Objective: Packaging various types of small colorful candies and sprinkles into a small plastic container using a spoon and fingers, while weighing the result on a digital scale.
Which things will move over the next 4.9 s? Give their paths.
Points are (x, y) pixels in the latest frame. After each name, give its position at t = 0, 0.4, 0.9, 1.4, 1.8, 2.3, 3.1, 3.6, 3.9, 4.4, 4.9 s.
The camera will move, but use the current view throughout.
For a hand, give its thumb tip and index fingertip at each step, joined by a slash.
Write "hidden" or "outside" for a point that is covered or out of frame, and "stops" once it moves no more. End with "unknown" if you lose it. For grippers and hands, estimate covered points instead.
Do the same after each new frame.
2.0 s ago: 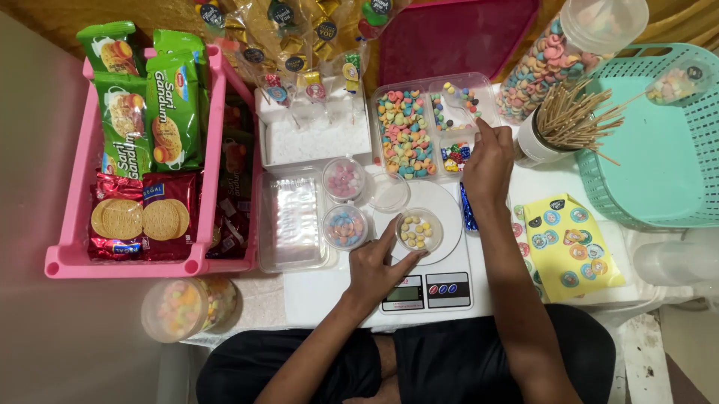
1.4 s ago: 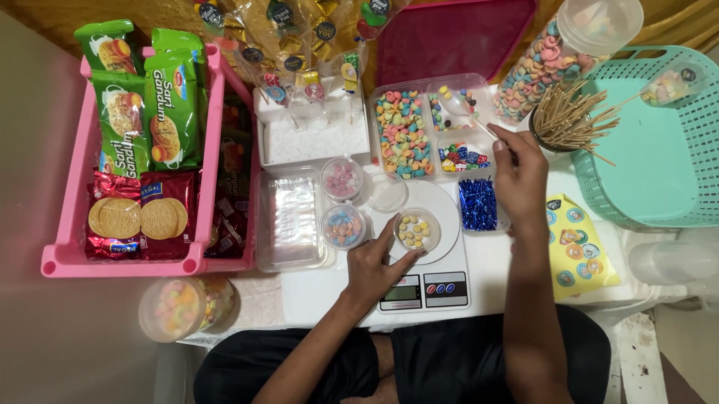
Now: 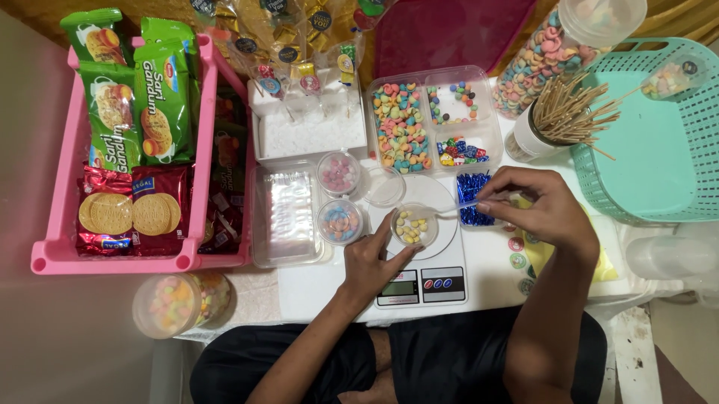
clear plastic spoon: (452, 209) (441, 209) (438, 196) (449, 184) (494, 112) (469, 122) (474, 120) (470, 114) (479, 111) (475, 118) (472, 117)
right hand: (482, 212)/(484, 201) (457, 187)/(449, 184) (451, 167)/(446, 170) (478, 154)/(471, 158) (511, 129)/(504, 114) (500, 116)/(486, 115) (511, 113)/(502, 111) (500, 111)/(491, 109) (512, 111)/(500, 110) (508, 113)/(495, 112) (507, 107)/(494, 109)

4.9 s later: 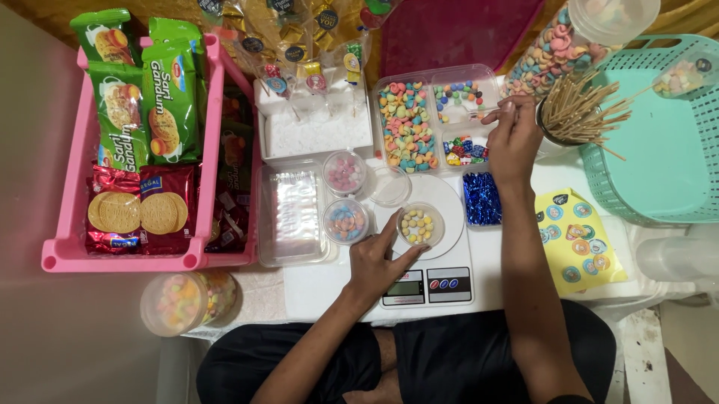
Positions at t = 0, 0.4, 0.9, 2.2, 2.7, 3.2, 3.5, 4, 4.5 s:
clear plastic spoon: (477, 114) (476, 104) (474, 107) (477, 97) (472, 111) (470, 121) (469, 125) stops
right hand: (513, 104)/(500, 107) (505, 84)/(492, 90) (512, 75)/(503, 85) (502, 76)/(494, 79) (510, 94)/(500, 99) (511, 117)/(503, 115) (501, 131)/(497, 127) (501, 135)/(494, 129) (497, 137)/(491, 131)

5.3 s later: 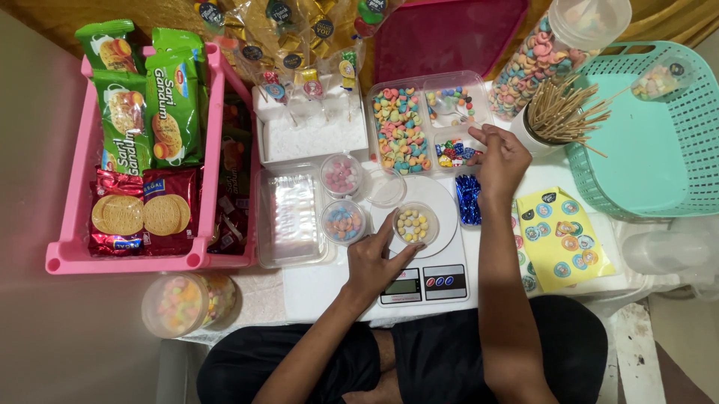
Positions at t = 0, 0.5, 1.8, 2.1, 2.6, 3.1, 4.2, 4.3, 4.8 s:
clear plastic spoon: (464, 123) (471, 184) (441, 229) (449, 218) (448, 222) (443, 229) (443, 225) (443, 227) (486, 193)
right hand: (491, 135)/(484, 127) (519, 185)/(504, 180) (478, 222)/(466, 218) (493, 217)/(480, 215) (487, 220)/(475, 219) (477, 226)/(463, 222) (487, 222)/(470, 220) (486, 222)/(470, 221) (523, 197)/(507, 187)

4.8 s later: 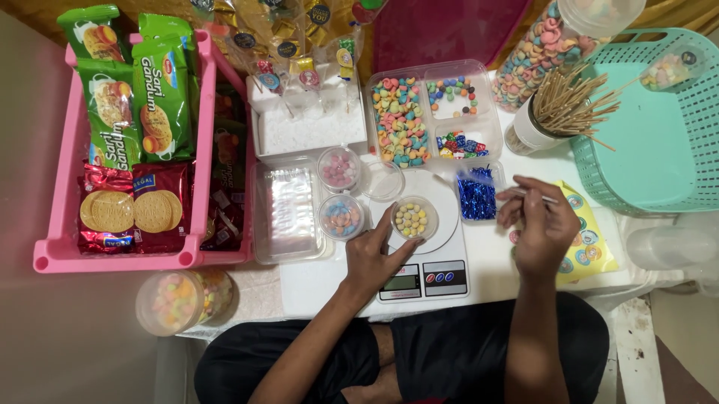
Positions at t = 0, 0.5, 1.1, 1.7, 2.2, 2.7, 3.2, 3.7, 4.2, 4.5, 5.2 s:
clear plastic spoon: (492, 186) (486, 99) (476, 106) (472, 109) (465, 108) (472, 105) (481, 97) (448, 208) (446, 218) (486, 143) (454, 102)
right hand: (531, 191)/(514, 181) (501, 109)/(493, 101) (495, 117)/(488, 111) (486, 120)/(482, 117) (474, 128)/(473, 117) (484, 121)/(479, 114) (501, 122)/(490, 108) (491, 207)/(470, 200) (475, 221)/(462, 209) (511, 145)/(498, 136) (458, 116)/(456, 105)

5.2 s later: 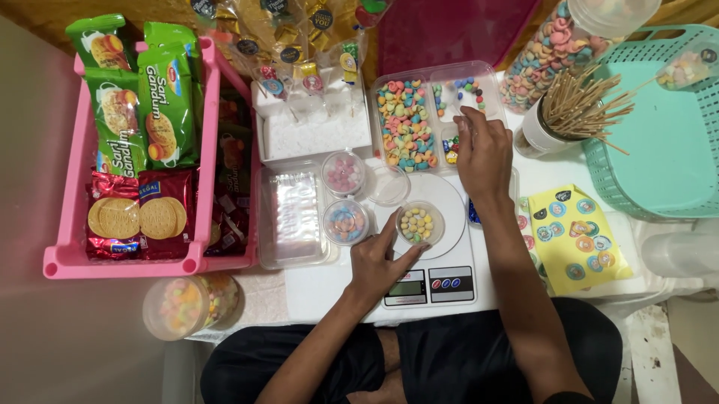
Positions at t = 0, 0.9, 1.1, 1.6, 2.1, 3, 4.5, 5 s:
clear plastic spoon: (458, 107) (464, 109) (460, 110) (462, 112) (462, 103) (460, 197) (451, 208) (496, 104)
right hand: (462, 120)/(461, 110) (470, 123)/(464, 112) (469, 126)/(463, 115) (472, 130)/(464, 118) (479, 127)/(470, 112) (499, 196)/(479, 186) (481, 189)/(470, 184) (505, 115)/(505, 112)

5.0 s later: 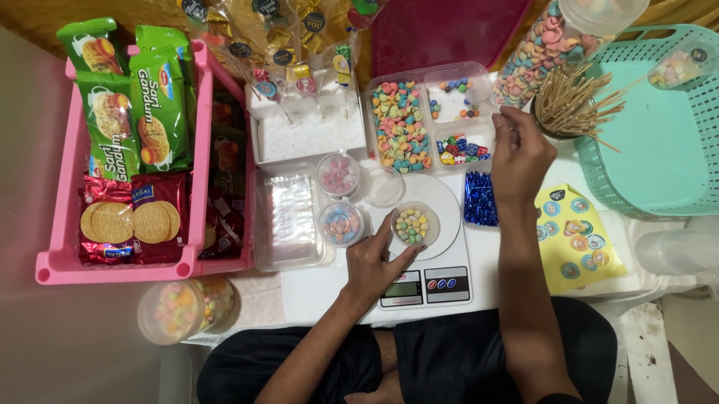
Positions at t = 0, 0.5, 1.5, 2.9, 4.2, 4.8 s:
clear plastic spoon: (491, 104) (480, 102) (472, 114) (467, 111) (473, 110) (450, 204)
right hand: (500, 115)/(500, 112) (491, 119)/(489, 108) (494, 122)/(482, 117) (488, 124)/(478, 116) (499, 129)/(488, 116) (483, 199)/(470, 198)

